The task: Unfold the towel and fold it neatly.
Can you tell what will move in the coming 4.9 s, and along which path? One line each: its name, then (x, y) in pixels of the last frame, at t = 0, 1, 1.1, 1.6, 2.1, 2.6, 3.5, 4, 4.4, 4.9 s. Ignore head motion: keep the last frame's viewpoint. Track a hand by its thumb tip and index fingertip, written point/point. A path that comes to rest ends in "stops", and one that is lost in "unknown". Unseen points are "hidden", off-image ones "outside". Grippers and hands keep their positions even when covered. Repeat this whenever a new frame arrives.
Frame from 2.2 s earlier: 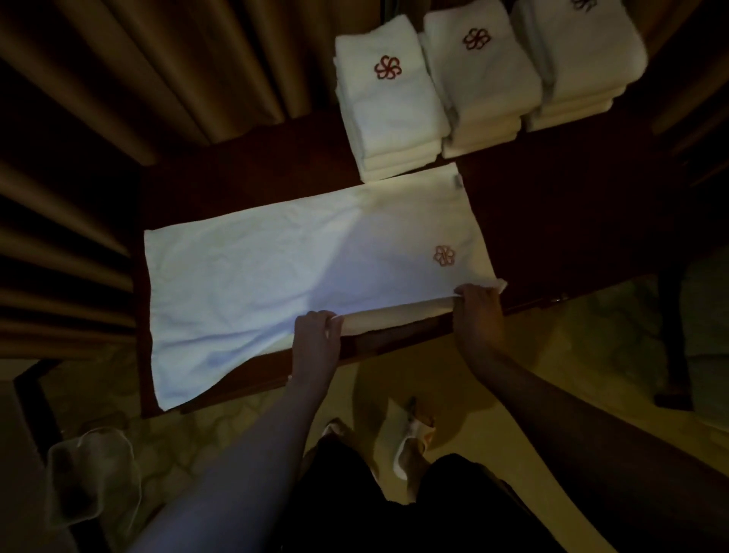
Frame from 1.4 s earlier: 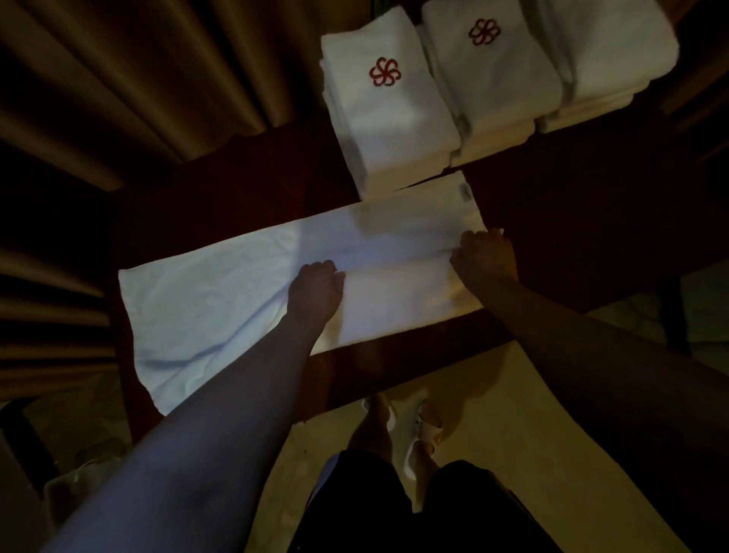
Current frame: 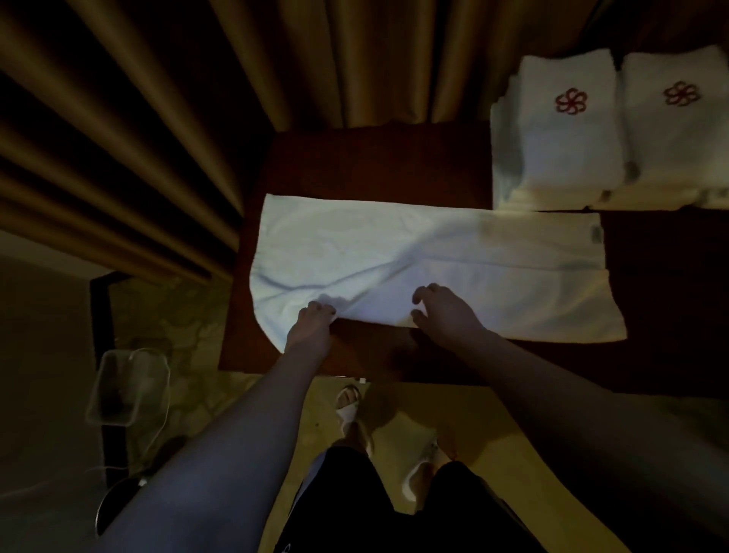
white towel with red flower emblem: (427, 271) (397, 261) (395, 261) (405, 258) (402, 258) (404, 258) (426, 264) (452, 266) (446, 268) (437, 274)
left hand: (320, 330)/(330, 308) (258, 290)/(263, 282) (246, 270)/(248, 260) (253, 274)/(249, 275) (253, 275)/(242, 268) (313, 295)/(319, 279) (494, 326)/(507, 306) (526, 320)/(534, 298) (488, 340)/(490, 316) (448, 330)/(430, 323)
right hand: (415, 309)/(417, 299) (338, 280)/(341, 273) (333, 263)/(340, 256) (347, 282)/(353, 263) (335, 288)/(349, 259) (360, 306)/(368, 285) (597, 321)/(613, 325) (621, 318)/(619, 337) (595, 320)/(613, 315) (524, 310)/(534, 321)

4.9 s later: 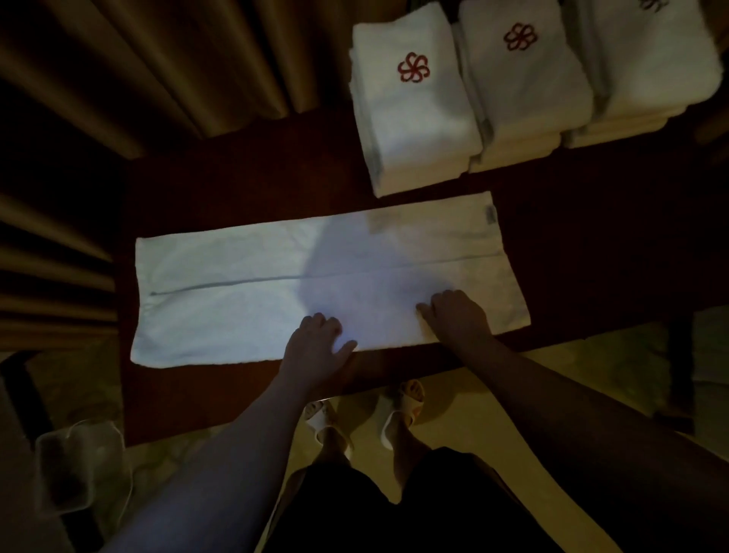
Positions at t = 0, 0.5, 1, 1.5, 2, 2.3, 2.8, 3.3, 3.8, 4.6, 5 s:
white towel with red flower emblem: (328, 283) (332, 280) (332, 281) (320, 295) (321, 309) (322, 310) (331, 313) (304, 315) (284, 318) (301, 321) (285, 321)
left hand: (352, 339)/(336, 334) (354, 233)/(350, 218) (360, 229)/(347, 217) (354, 242)/(347, 236) (355, 323)/(361, 314) (342, 322)/(349, 311) (193, 340)/(202, 319) (156, 335)/(164, 314) (128, 328)/(142, 318) (159, 324)/(137, 318) (136, 323)/(138, 320)
right hand: (422, 297)/(437, 303) (439, 220)/(448, 203) (450, 217)/(451, 203) (470, 250)/(475, 237) (472, 322)/(483, 304) (433, 309)/(453, 295) (284, 325)/(288, 310) (238, 327)/(239, 310) (229, 322)/(232, 305) (222, 324)/(229, 306) (201, 321)/(207, 319)

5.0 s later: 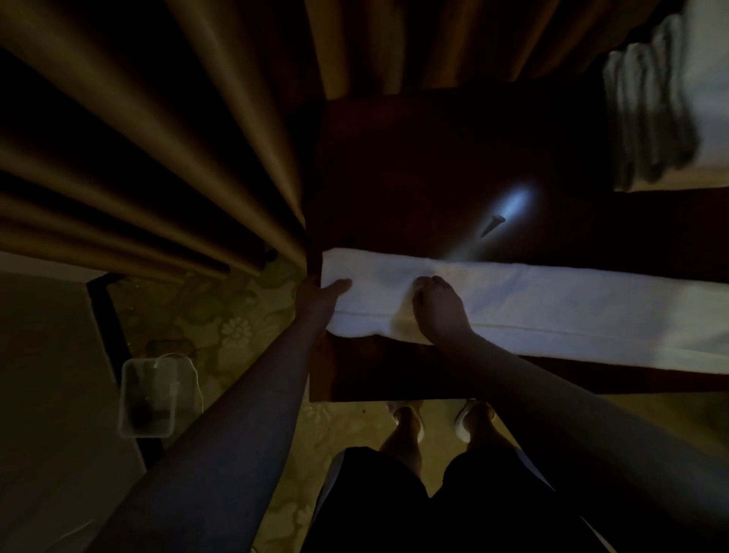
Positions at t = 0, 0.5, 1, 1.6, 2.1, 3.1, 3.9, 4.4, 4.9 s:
white towel with red flower emblem: (530, 310) (559, 313) (605, 313) (588, 309) (589, 308) (619, 306) (614, 303) (641, 286) (708, 269)
left hand: (349, 281)/(336, 276) (391, 246)/(392, 255) (441, 239)/(463, 265) (470, 271)/(436, 269) (466, 270)/(434, 268) (537, 245)/(546, 278) (604, 288)/(548, 280) (647, 269)/(613, 241) outside/(727, 282)
right hand: (419, 291)/(417, 289) (412, 226)/(385, 247) (555, 275)/(552, 271) (551, 285)/(554, 285) (560, 279)/(575, 288) (596, 277)/(592, 269) (684, 305)/(707, 311) (718, 269)/(702, 295) outside/(686, 245)

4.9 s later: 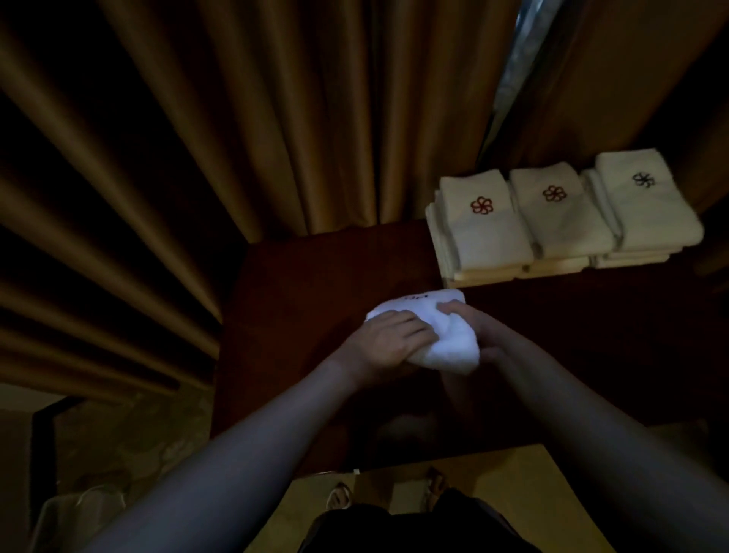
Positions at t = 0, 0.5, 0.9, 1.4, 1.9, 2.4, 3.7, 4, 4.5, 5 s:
white towel with red flower emblem: (431, 328) (384, 304) (399, 303) (536, 221) (572, 200) (566, 209) stops
left hand: (426, 357)/(429, 333) (352, 284)/(349, 294) (386, 257)/(390, 261) (519, 193)/(512, 185) (557, 189)/(529, 185) (546, 207)/(527, 196) (477, 222)/(460, 227) (514, 216)/(487, 188) (586, 236)/(575, 206) (651, 208)/(614, 192)
right hand: (441, 301)/(431, 316) (393, 298)/(396, 285) (416, 277)/(419, 271) (562, 192)/(559, 191) (591, 175)/(592, 172) (582, 192)/(592, 181) (553, 206)/(552, 193) (551, 207)/(554, 190) (597, 230)/(595, 227) (665, 203)/(685, 185)

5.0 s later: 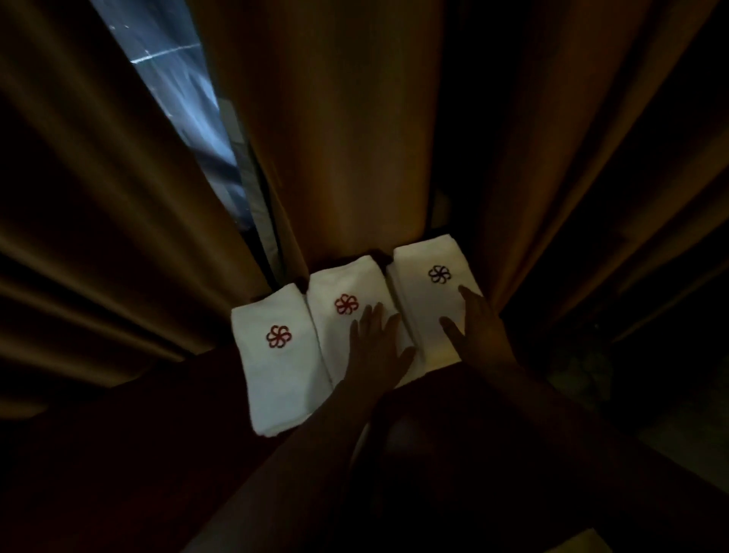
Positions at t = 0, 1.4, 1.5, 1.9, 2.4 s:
left hand: (417, 342)/(394, 311) (390, 309)/(367, 290) (389, 312)/(367, 291) (389, 308)/(370, 282) (399, 342)/(376, 320)
right hand: (441, 322)/(462, 293) (436, 288)/(435, 284) (441, 290)/(448, 275) (414, 301)/(424, 265) (397, 316)/(397, 294)

